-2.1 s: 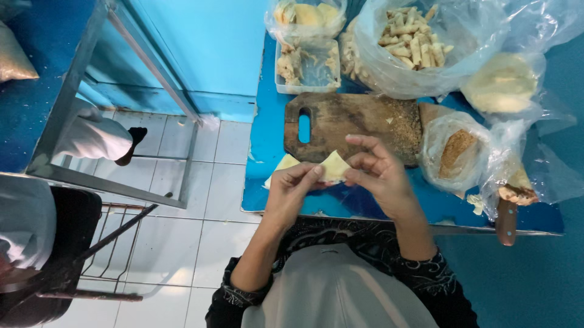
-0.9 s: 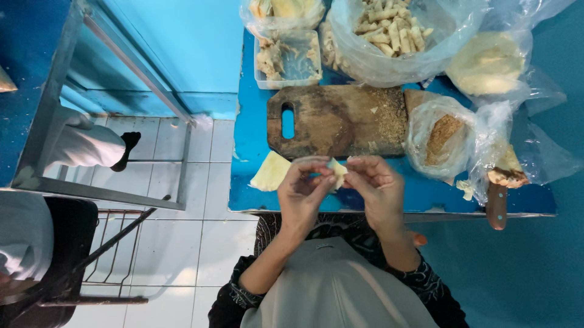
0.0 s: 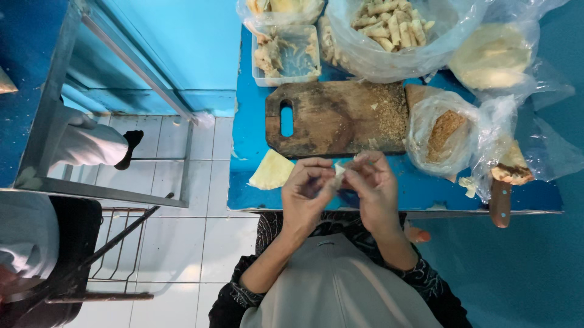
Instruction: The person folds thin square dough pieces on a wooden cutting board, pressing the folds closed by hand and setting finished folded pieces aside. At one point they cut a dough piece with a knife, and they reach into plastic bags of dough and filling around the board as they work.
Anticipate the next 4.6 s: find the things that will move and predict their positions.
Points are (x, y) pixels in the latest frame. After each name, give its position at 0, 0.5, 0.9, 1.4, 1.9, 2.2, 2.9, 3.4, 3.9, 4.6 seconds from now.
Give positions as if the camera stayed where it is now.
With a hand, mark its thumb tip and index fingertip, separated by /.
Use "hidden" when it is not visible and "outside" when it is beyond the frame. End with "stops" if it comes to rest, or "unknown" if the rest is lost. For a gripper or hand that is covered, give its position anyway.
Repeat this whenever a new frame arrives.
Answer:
thin pale yellow dough wrapper: (340, 170) (348, 169) (354, 155) (311, 127) (321, 123) stops
thin pale yellow dough wrapper: (338, 172) (333, 166) (290, 167) (240, 162) (312, 142) (320, 136) stops
left hand: (334, 182)/(331, 175) (330, 180)/(319, 171) (272, 170)/(260, 163) (229, 166)/(217, 162) (296, 147)/(306, 140) (308, 141)/(308, 135) (317, 151)/(313, 139) (319, 156)/(313, 136) stops
right hand: (350, 174)/(359, 162) (340, 180)/(356, 152) (372, 152)/(375, 136) (306, 143)/(308, 110) (323, 146)/(321, 122) (327, 133)/(327, 112) (329, 123)/(322, 104) (290, 66)/(269, 65) (288, 69)/(271, 77) (336, 131)/(307, 122)

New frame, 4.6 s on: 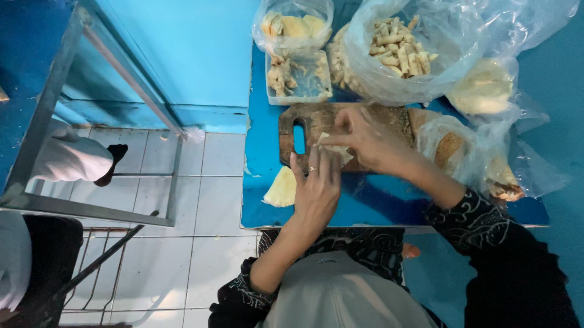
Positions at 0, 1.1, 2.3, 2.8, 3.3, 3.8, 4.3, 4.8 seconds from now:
left hand: (331, 176)/(331, 153) (333, 177)/(334, 154) (333, 178)/(335, 153) (325, 175)/(326, 155) (325, 175)/(333, 163) (319, 170)/(332, 162) (316, 167)/(308, 162) (314, 162)/(311, 162)
right hand: (348, 149)/(322, 140) (323, 93)/(303, 95) (352, 162)/(340, 134) (425, 163)/(419, 144) (434, 175)/(441, 158) (440, 178)/(443, 157) (416, 153)/(435, 136) (331, 162)/(329, 143)

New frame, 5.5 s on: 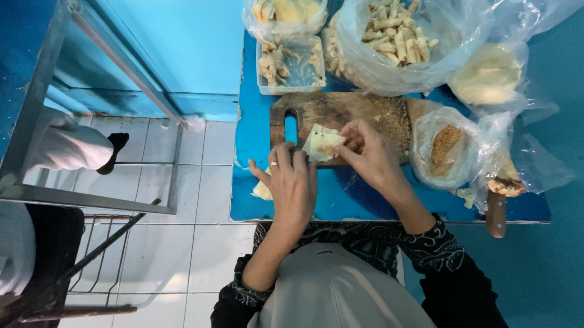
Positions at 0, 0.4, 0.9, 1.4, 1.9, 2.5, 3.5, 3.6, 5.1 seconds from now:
left hand: (311, 162)/(303, 160) (313, 159)/(310, 157) (320, 159)/(324, 143) (316, 170)/(317, 157) (320, 160)/(317, 158) (314, 155)/(312, 152) (314, 150)/(314, 147) (314, 148)/(312, 149) (307, 147)/(305, 144)
right hand: (336, 148)/(344, 135) (341, 146)/(347, 135) (341, 150)/(346, 135) (339, 161)/(334, 147) (335, 157)/(332, 144) (332, 150)/(331, 145) (328, 148)/(331, 140) (327, 146)/(330, 137) (471, 79)/(488, 68)

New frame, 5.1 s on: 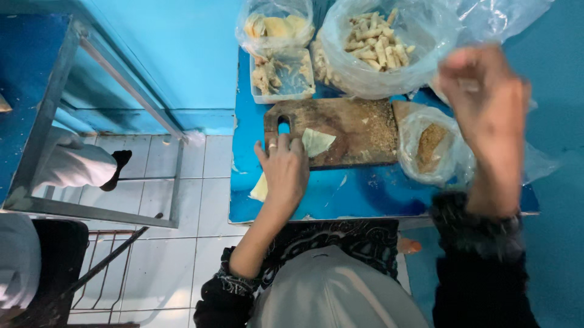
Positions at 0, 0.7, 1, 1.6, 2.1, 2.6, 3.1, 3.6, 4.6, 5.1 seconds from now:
thin pale yellow dough wrapper: (317, 141) (317, 141) (317, 141) (306, 145) (312, 149) (312, 145) (312, 144) (313, 143) (312, 137) (306, 134)
left hand: (300, 151)/(298, 148) (313, 141)/(315, 131) (306, 156)/(303, 142) (299, 153)/(296, 145) (302, 153)/(308, 138) (305, 152)/(309, 139) (303, 153)/(303, 151) (307, 152)/(307, 135) (300, 138)/(310, 120) (291, 119)/(285, 106)
right hand: (442, 77)/(455, 66) (417, 171)/(424, 159) (419, 163)/(427, 153) (314, 157)/(310, 148) (331, 155)/(337, 147) (328, 152)/(326, 145) (322, 171)/(324, 154) (322, 150)/(326, 145) (324, 138)/(326, 132) (319, 145)/(313, 132)

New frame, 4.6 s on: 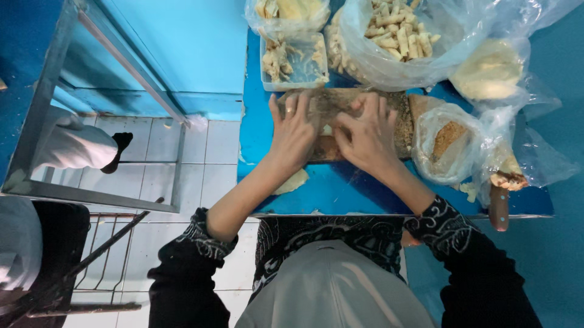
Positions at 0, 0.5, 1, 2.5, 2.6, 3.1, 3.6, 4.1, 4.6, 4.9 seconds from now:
stack of yellow dough wrappers: (290, 180) (290, 180) (284, 182) (431, 169) (406, 159) (349, 168) (332, 179) (340, 183) (336, 184) (304, 176)
thin pale yellow dough wrapper: hidden hidden hidden hidden hidden hidden hidden hidden (342, 182) (352, 175)
wooden cutting board: (344, 125) (344, 125) (344, 125) (336, 135) stops
left hand: (311, 130)/(323, 111) (302, 109)/(297, 95) (285, 179)/(272, 167) (293, 160)/(285, 153) (294, 163)/(284, 157) (332, 175)/(334, 168) (320, 183)/(322, 178) (329, 182)/(329, 180) (327, 184)/(327, 180) (295, 180)/(284, 165)
right hand: (337, 131)/(338, 125) (331, 138)/(326, 124) (418, 43)/(417, 32) (423, 173)/(432, 158) (392, 168)/(400, 152) (352, 166)/(351, 147) (341, 174)/(337, 170) (344, 183)/(342, 180) (352, 179)/(344, 177) (373, 174)/(363, 164)

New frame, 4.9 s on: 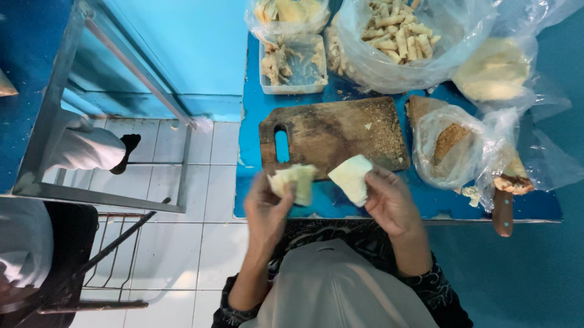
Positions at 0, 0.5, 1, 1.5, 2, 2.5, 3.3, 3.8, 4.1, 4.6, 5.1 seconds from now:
stack of yellow dough wrappers: (293, 182) (270, 186) stops
thin pale yellow dough wrapper: (351, 178) (320, 174) (326, 191) (324, 196) (326, 156) (311, 152) (322, 160) (327, 170) (325, 168) (345, 178) (343, 191)
left hand: (293, 183)/(282, 168) (310, 184)/(322, 180) (303, 188)/(308, 201) (327, 209)/(319, 184) (308, 157)/(305, 150) (308, 144)/(305, 133) (316, 156)/(316, 147) (317, 165)/(318, 159) (320, 167)/(319, 161) (339, 188)/(333, 177) (333, 187)/(339, 190)
right hand: (373, 177)/(362, 166) (324, 196)/(322, 187) (349, 192)/(354, 157) (344, 193)/(354, 167) (344, 149)/(347, 123) (321, 159)/(316, 136) (341, 160)/(337, 151) (349, 180)/(354, 151) (345, 186)/(354, 153) (353, 184)/(365, 158) (355, 187)/(367, 163)

